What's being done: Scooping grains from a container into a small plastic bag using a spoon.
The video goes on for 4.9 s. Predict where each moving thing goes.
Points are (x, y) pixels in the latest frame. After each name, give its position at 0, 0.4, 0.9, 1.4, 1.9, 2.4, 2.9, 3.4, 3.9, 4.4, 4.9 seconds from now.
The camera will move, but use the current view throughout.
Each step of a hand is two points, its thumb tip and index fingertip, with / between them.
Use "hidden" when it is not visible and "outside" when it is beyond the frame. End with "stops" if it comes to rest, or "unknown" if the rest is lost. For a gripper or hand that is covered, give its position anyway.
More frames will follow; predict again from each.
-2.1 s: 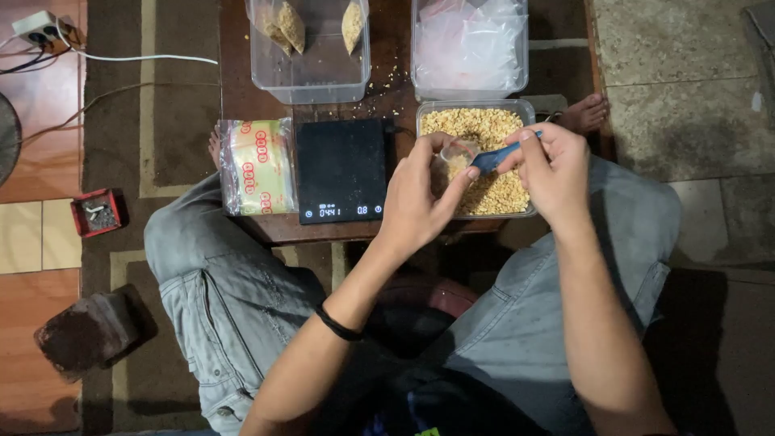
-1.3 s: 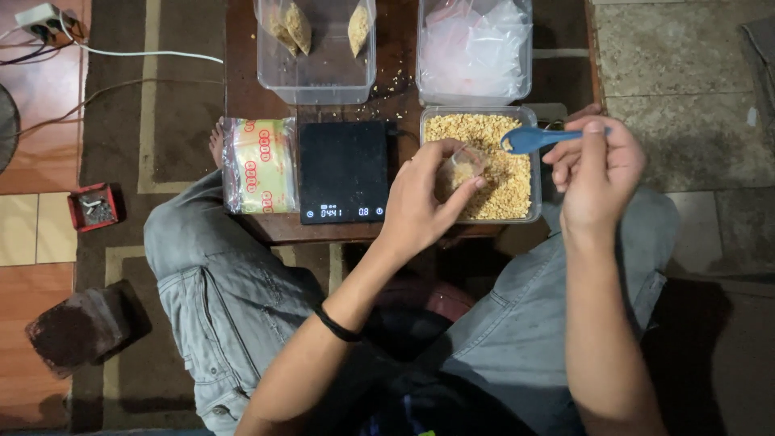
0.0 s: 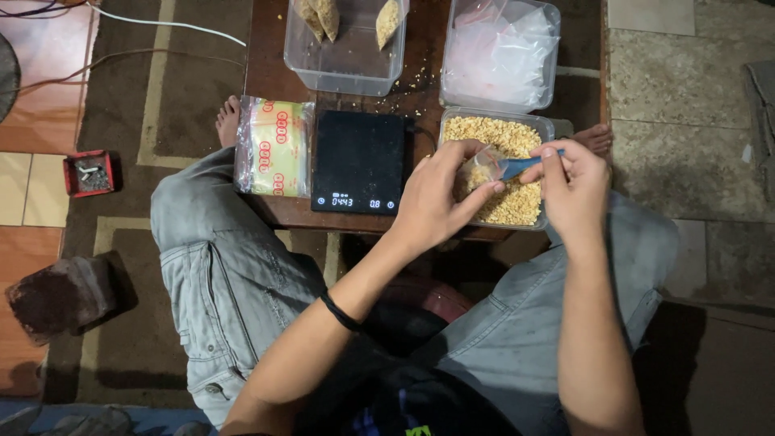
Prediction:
blue plastic spoon: (527, 163) (536, 162) (545, 153) (552, 148) (532, 167) (531, 168) (530, 168) (529, 169) (565, 152) (550, 162) (543, 158)
right hand: (548, 151)/(533, 156) (572, 144)/(553, 148) (587, 145)/(571, 145) (595, 139)/(581, 140) (560, 153)/(545, 157) (558, 155)/(540, 160) (554, 156)/(537, 161) (553, 157)/(536, 162) (603, 143)/(588, 146) (581, 152)/(572, 153) (573, 145)/(560, 151)

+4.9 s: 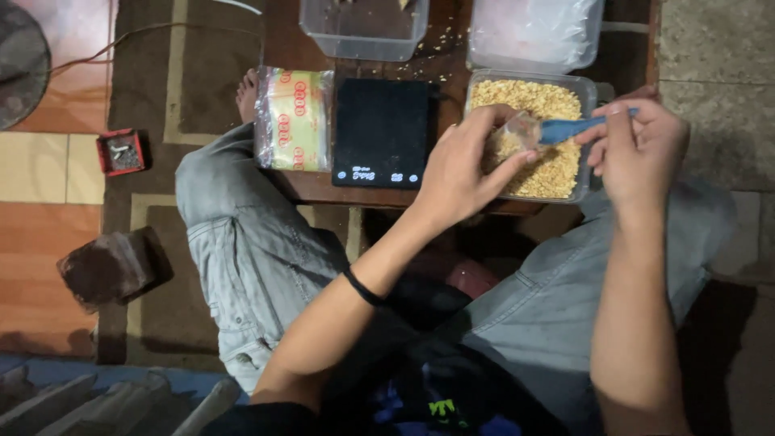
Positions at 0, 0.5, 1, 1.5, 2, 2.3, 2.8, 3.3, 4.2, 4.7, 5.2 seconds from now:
blue plastic spoon: (579, 126) (581, 122) (552, 139) (602, 120) (585, 126) (550, 135) (595, 116) (599, 114) (605, 116) (578, 140) (555, 140)
right hand: (615, 109)/(599, 117) (628, 115)/(616, 115) (575, 122)/(560, 128) (656, 107)/(628, 110) (624, 114)/(614, 113) (572, 127)/(561, 125) (640, 103)/(620, 110) (641, 107)/(634, 105) (644, 105)/(627, 109) (607, 130)/(599, 126) (582, 122)/(565, 127)

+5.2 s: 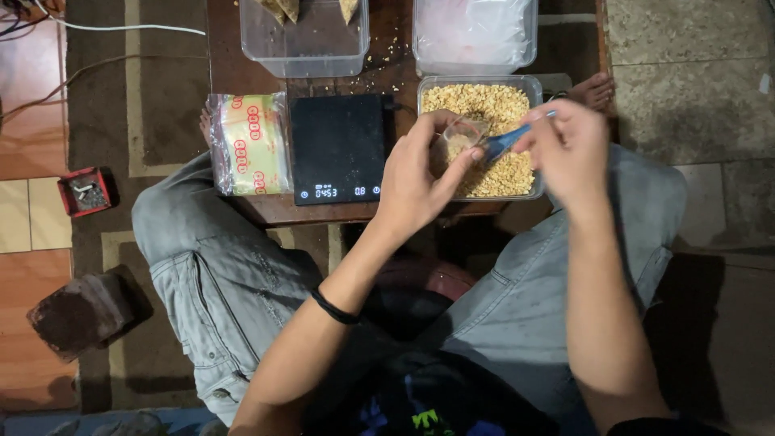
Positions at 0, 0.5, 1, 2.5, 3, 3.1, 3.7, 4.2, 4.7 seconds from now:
blue plastic spoon: (513, 136) (524, 119) (515, 138) (506, 138) (549, 110) (537, 116) (505, 128) (522, 118) (507, 132)
right hand: (537, 115)/(522, 122) (561, 103)/(541, 108) (536, 122)/(525, 121) (521, 121)/(508, 130) (593, 95)/(582, 99) (579, 107)/(571, 105) (523, 115)/(511, 118) (555, 108)/(550, 105) (530, 115)/(516, 121)

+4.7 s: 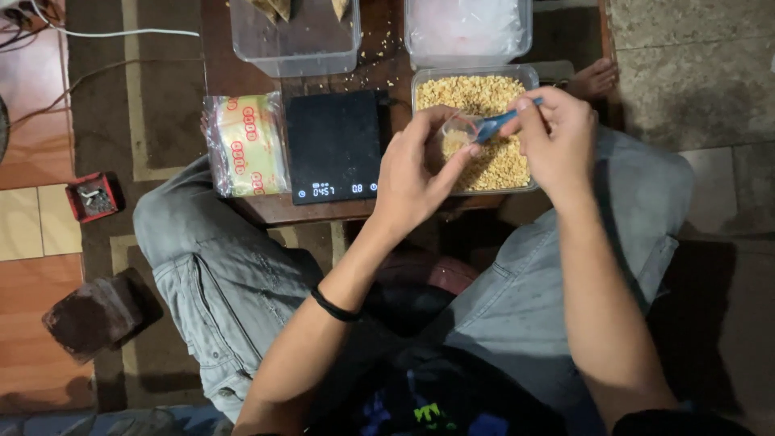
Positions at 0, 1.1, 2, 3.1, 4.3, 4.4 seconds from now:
blue plastic spoon: (501, 120) (549, 86) (543, 90) (514, 148) (522, 114) (539, 109)
small clear plastic bag of grains: (455, 138) (463, 122) (459, 127) (455, 133) (464, 138) (463, 136)
right hand: (524, 102)/(510, 108) (587, 72)/(578, 70) (586, 75)/(569, 81) (540, 131)/(526, 134) (559, 106)/(550, 103) (585, 98)/(573, 99)

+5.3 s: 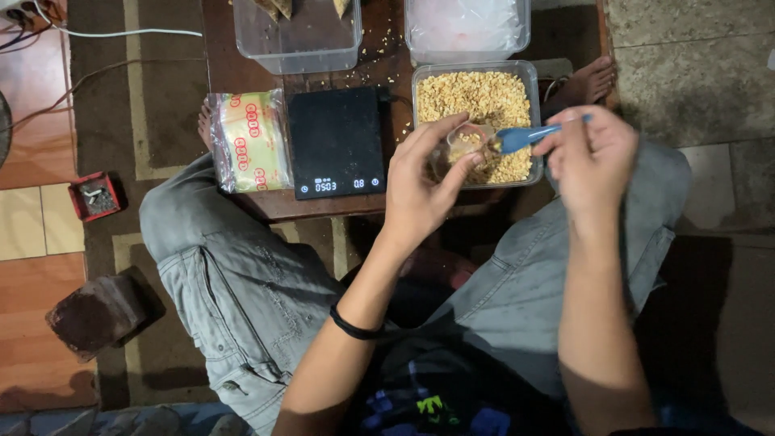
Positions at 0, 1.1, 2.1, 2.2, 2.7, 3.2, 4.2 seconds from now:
blue plastic spoon: (536, 133) (511, 134) (550, 112) (556, 115) (560, 130) (584, 129) (520, 126)
small clear plastic bag of grains: (465, 147) (466, 143) (491, 141) (488, 147) (484, 153) (484, 148) (477, 129)
left hand: (483, 158)/(470, 113) (487, 156)/(470, 113) (496, 164)/(489, 121) (494, 170)/(489, 125) (487, 171)/(487, 136) (484, 164)/(490, 129) (486, 148)/(476, 74)
right hand: (574, 114)/(555, 121) (533, 124)/(523, 127) (592, 91)/(580, 92) (598, 93)/(587, 96) (598, 114)/(588, 118) (633, 107)/(621, 115) (537, 114)/(530, 115)

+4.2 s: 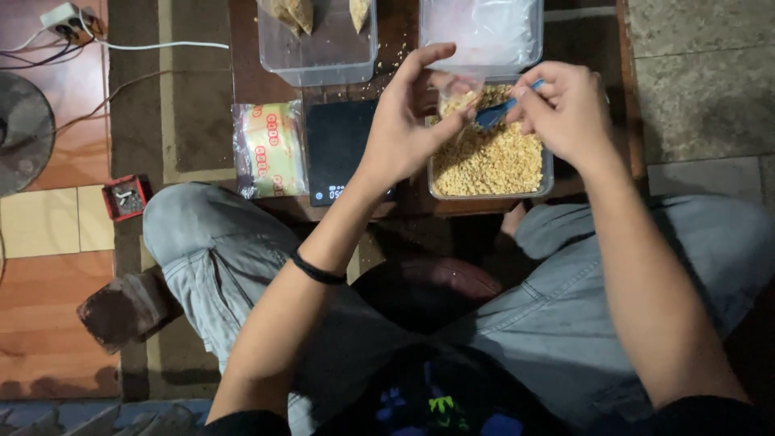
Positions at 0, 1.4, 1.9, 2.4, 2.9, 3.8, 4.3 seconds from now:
blue plastic spoon: (505, 108) (499, 116) (539, 80) (533, 104) hidden hidden hidden
small clear plastic bag of grains: (459, 101) (453, 108) (460, 113) (458, 114) (462, 115) (478, 115) (473, 111)
left hand: (469, 119)/(454, 49) (466, 129)/(457, 76) (468, 136)/(454, 68) (474, 132)/(455, 65) (486, 135)/(456, 61) (471, 146)/(455, 124) (473, 139)/(457, 123)
right hand: (520, 95)/(513, 97) (511, 108)/(504, 106) (569, 66)/(563, 64) (556, 94)/(553, 87) (474, 148)/(474, 102) (473, 115)/(483, 89) (465, 134)/(473, 93)

